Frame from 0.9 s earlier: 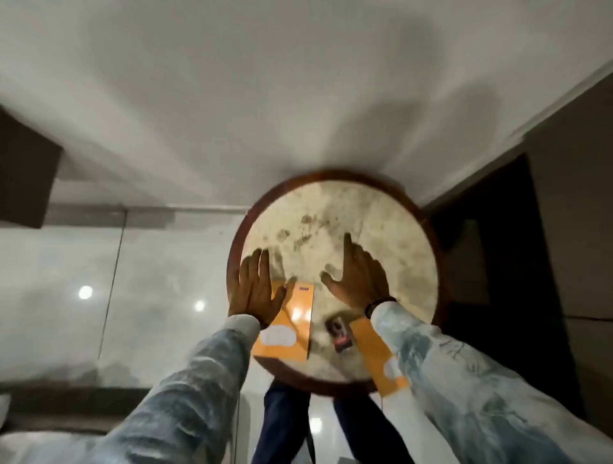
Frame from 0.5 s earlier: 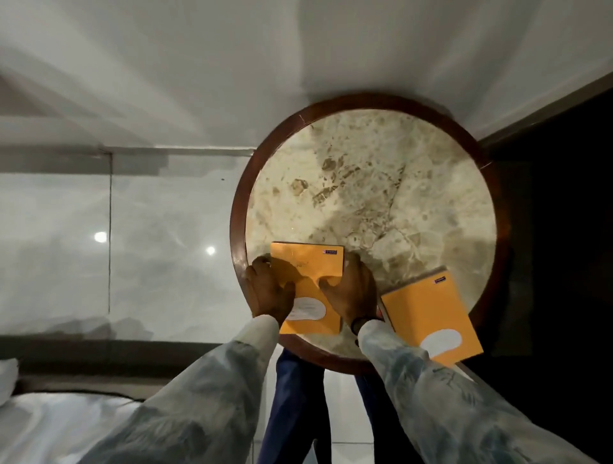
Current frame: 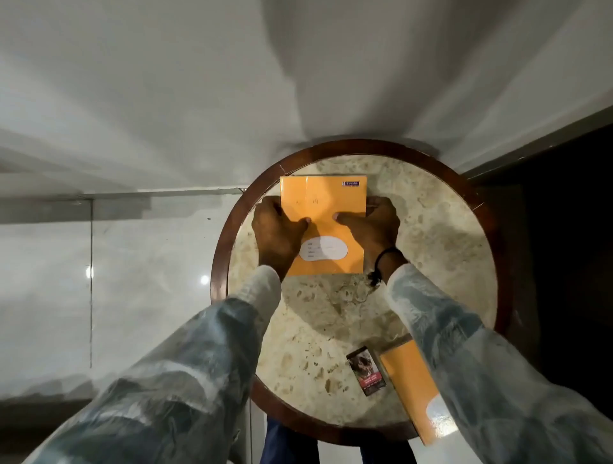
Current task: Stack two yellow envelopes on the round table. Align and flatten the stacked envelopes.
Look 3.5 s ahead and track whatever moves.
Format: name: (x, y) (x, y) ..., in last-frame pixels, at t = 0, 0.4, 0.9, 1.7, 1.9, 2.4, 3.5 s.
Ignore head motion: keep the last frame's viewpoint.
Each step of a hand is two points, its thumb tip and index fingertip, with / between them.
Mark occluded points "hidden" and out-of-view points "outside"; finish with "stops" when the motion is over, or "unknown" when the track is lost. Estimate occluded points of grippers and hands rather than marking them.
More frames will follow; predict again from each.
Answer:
yellow envelope with white label: (324, 225) (331, 220) (331, 220) (337, 193) (338, 185) (342, 166) hidden
yellow envelope with white label: (420, 387) (420, 387) (435, 381) (351, 235) (333, 227) (337, 211) (328, 210)
left hand: (309, 221)/(286, 208) (330, 244)/(309, 231) (428, 406)/(399, 401) (322, 234)/(305, 230) (310, 238)/(289, 230) (308, 225)/(296, 211) (349, 222)/(332, 187)
right hand: (332, 216)/(357, 206) (380, 258)/(399, 239) (446, 398)/(476, 365) (374, 236)/(386, 246) (363, 239)/(373, 250) (362, 206)/(371, 189) (351, 341)/(366, 312)

